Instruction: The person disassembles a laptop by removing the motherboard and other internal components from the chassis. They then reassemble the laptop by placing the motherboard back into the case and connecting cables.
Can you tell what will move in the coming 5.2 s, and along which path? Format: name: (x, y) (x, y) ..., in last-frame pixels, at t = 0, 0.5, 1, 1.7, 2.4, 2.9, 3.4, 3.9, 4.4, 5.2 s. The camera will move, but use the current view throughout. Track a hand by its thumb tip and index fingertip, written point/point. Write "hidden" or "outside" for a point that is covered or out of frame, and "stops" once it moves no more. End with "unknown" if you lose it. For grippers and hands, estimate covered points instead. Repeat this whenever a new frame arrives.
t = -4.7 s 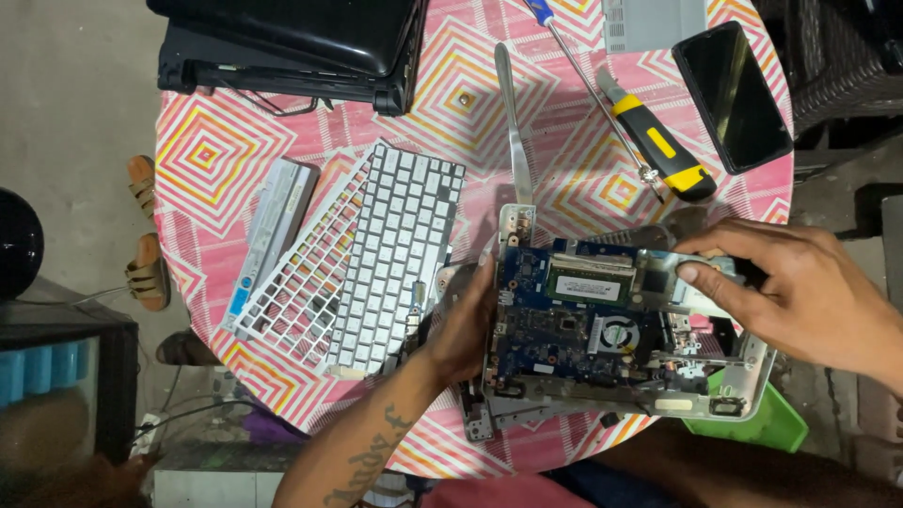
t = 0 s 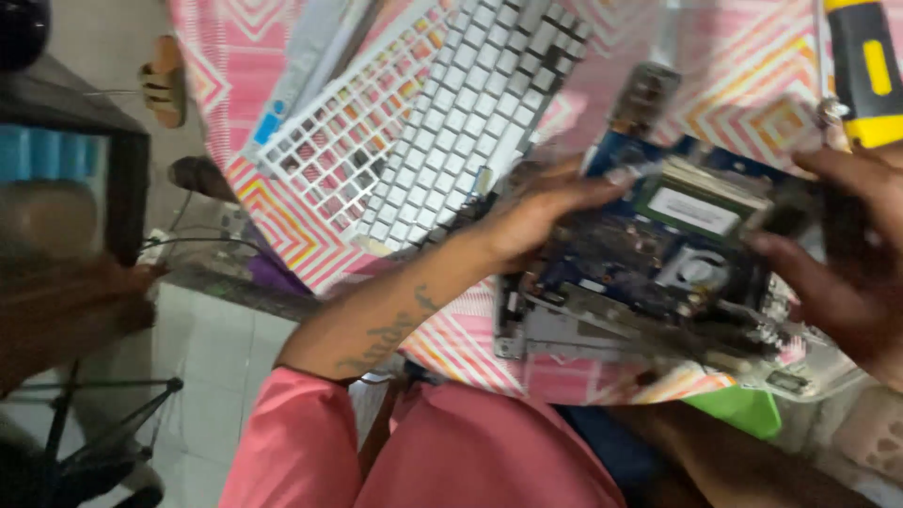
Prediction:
blue laptop motherboard: (680, 247) (741, 215) (839, 207) outside outside outside outside (782, 324) (669, 332) (625, 312)
grey laptop chassis frame: (663, 308) (665, 271) (673, 263) (591, 280) (626, 254) (648, 282) (666, 293) (662, 278) stops
small blue USB/audio port board: (471, 202) (471, 202) (471, 202) (471, 202) (471, 202) (471, 202) (471, 202) (487, 232) (488, 221) (492, 210)
left hand: (620, 192)/(640, 180) (608, 140)/(645, 141) (624, 117)/(641, 115) (753, 207)/(751, 196) (668, 370)/(653, 330) (631, 382)/(648, 376) (666, 389)/(676, 381) (495, 321)/(501, 316) (514, 303)/(509, 290) (538, 282)/(532, 279)
right hand: (764, 242)/(789, 194) (821, 222)/(790, 194) unknown

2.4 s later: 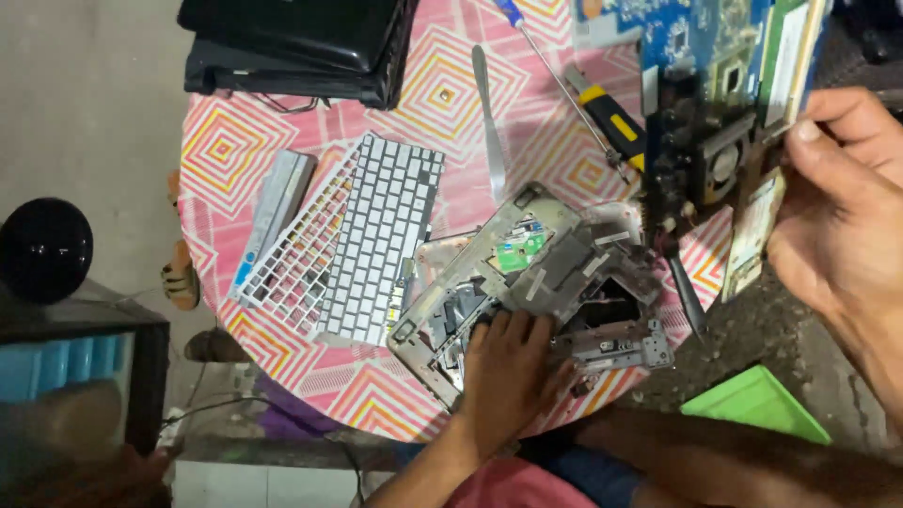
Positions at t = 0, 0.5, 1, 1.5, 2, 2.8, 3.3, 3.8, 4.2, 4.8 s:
blue laptop motherboard: (729, 113) (739, 104) (726, 125) (627, 302) (568, 339) (527, 336) (533, 347) (542, 333) (533, 330) (536, 314)
grey laptop chassis frame: (522, 289) (538, 303) (558, 309) (551, 298) stops
left hand: (568, 365)/(545, 336) (537, 380)/(541, 369) (570, 380)/(573, 371) (402, 351)/(415, 351) (421, 338)/(422, 333) (432, 317)/(445, 323) (431, 319)/(444, 319) (432, 316)/(445, 314) (425, 323)/(438, 312) (403, 340)/(417, 311)
right hand: (794, 137)/(795, 126) (787, 132)/(788, 128) (775, 150)/(776, 134) (684, 252)/(664, 227) (593, 277)/(581, 273) (547, 284)/(539, 278) (560, 290)/(546, 282) (602, 283)/(575, 310) (607, 296)/(568, 312) (604, 285)/(599, 278)

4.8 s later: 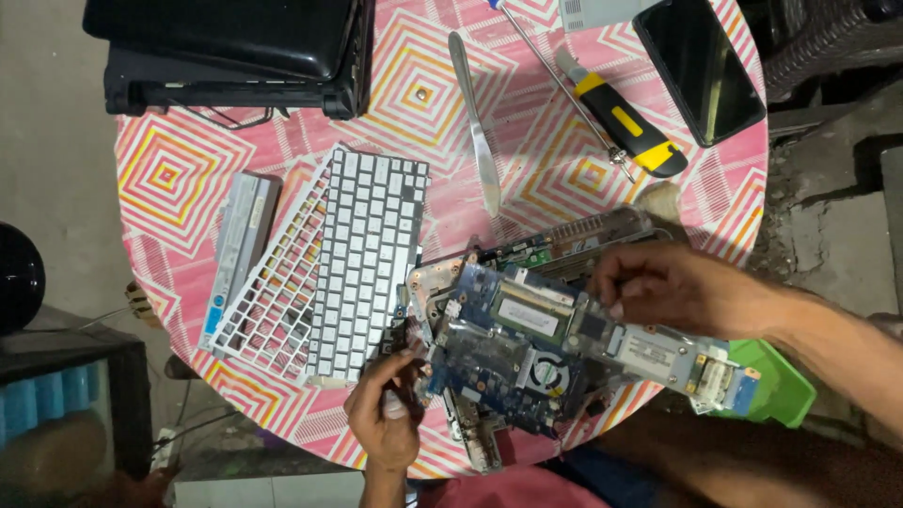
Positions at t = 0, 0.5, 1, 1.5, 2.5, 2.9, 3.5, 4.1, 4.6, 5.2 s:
blue laptop motherboard: (540, 343) (607, 132) (539, 273) stops
grey laptop chassis frame: (564, 303) (564, 303) (564, 303) (564, 303) (562, 339) (575, 328) stops
small blue USB/audio port board: (399, 319) (393, 321) (380, 329) (380, 337) (394, 339) (416, 355) (453, 381) (451, 385) (449, 381) (446, 378)
left hand: (401, 402)/(411, 356) (371, 408)/(414, 375) (349, 418)/(407, 379) (380, 400)/(380, 387) (391, 363)/(381, 371) (398, 397)/(385, 399) (466, 425)/(454, 421) (451, 452)/(450, 427) (459, 444)/(452, 431) (443, 457)/(448, 427)
right hand: (615, 314)/(610, 307) (656, 185)/(668, 185) (588, 243)/(563, 170) (616, 252)/(596, 230) (610, 287)/(593, 244) (576, 318)/(549, 286) (481, 359)/(462, 373) (470, 339)/(471, 366) (456, 345)/(463, 361) (447, 355)/(450, 361)

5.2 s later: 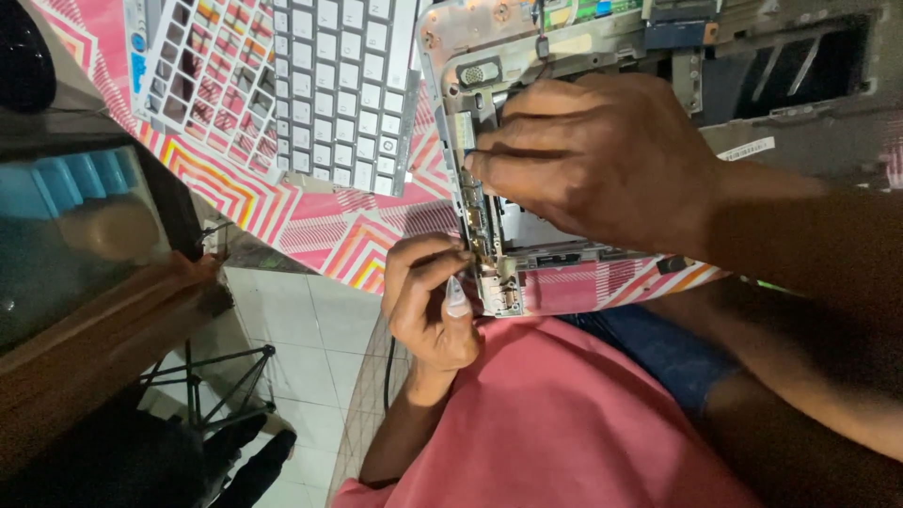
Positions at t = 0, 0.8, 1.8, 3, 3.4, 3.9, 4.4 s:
left hand: (453, 301)/(468, 261) (446, 300)/(470, 259) (453, 306)/(483, 242) (478, 334)/(490, 259) (457, 323)/(470, 259) (454, 321)/(468, 258) (492, 315)/(468, 259)
right hand: (478, 154)/(481, 166) (477, 184)/(474, 168) (474, 179)/(480, 164) (481, 179)/(481, 168) (479, 169)/(482, 165) (475, 132)/(478, 122) (475, 114)/(484, 126)

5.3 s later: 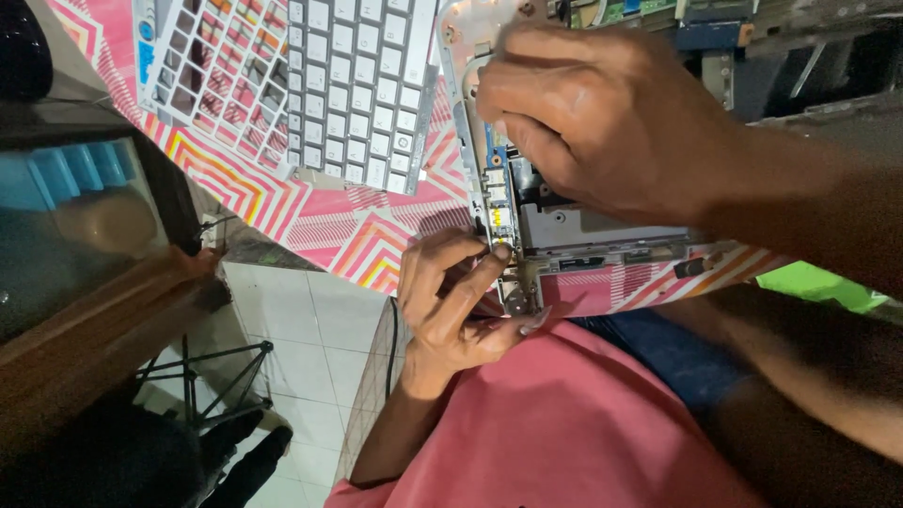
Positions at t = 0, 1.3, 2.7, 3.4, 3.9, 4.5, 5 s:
left hand: (530, 313)/(502, 256) (522, 310)/(501, 256) (534, 316)/(492, 251) (533, 317)/(495, 264) (536, 308)/(497, 228) (532, 270)/(498, 220) (535, 287)/(499, 220)
right hand: (494, 108)/(509, 129) (515, 120)/(476, 114) (507, 115)/(500, 122) (510, 145)/(467, 119) (500, 156)/(477, 127) (505, 147)/(479, 125) (515, 181)/(476, 131)

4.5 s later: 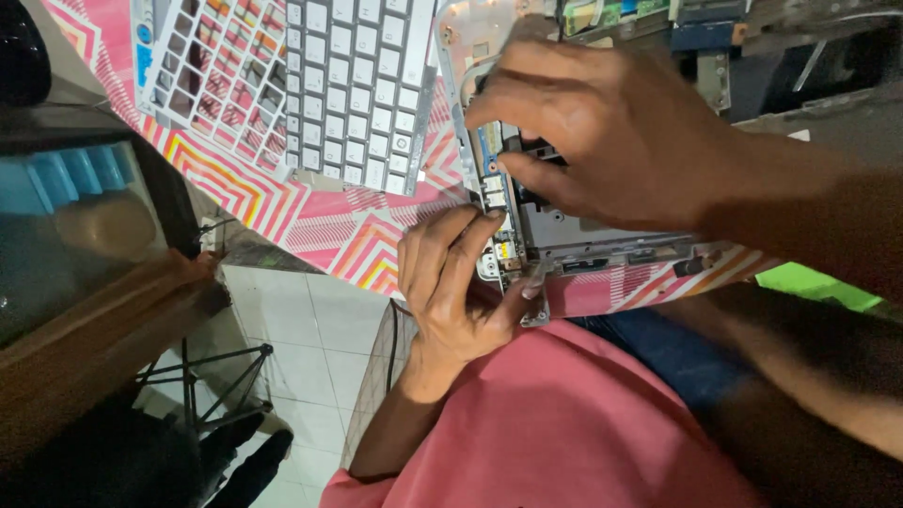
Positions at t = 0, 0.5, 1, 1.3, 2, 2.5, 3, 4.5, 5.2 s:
blue laptop motherboard: (708, 17) (708, 17) (708, 17) (708, 17) (708, 17) hidden hidden outside outside
left hand: (532, 269)/(498, 219) (536, 286)/(499, 219) (536, 284)/(495, 203) (536, 272)/(492, 202) (535, 266)/(488, 200) (537, 271)/(495, 202) (518, 302)/(482, 226) outside outside
right hand: (505, 146)/(479, 124) (515, 180)/(476, 131) (511, 153)/(467, 117) (510, 141)/(492, 121) (515, 119)/(504, 124) unknown

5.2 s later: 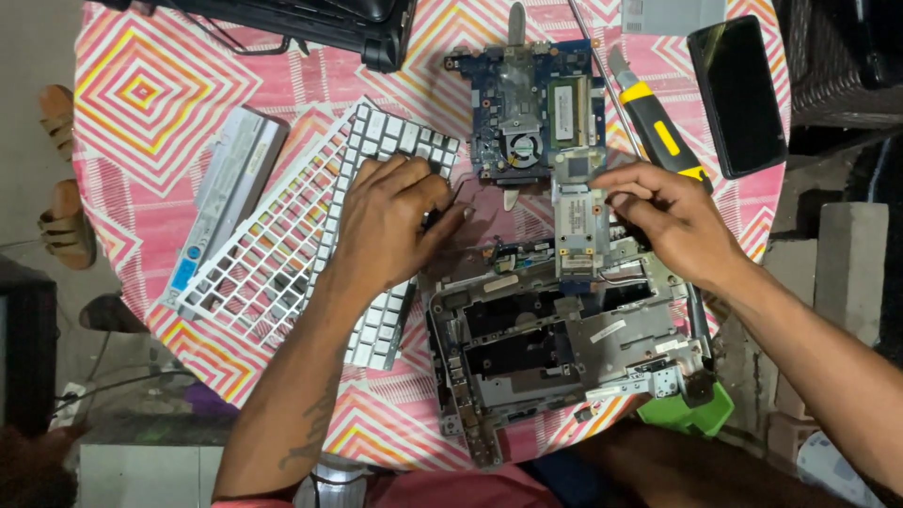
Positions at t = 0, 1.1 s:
right hand: (627, 205)/(594, 185) (603, 216)/(601, 186)

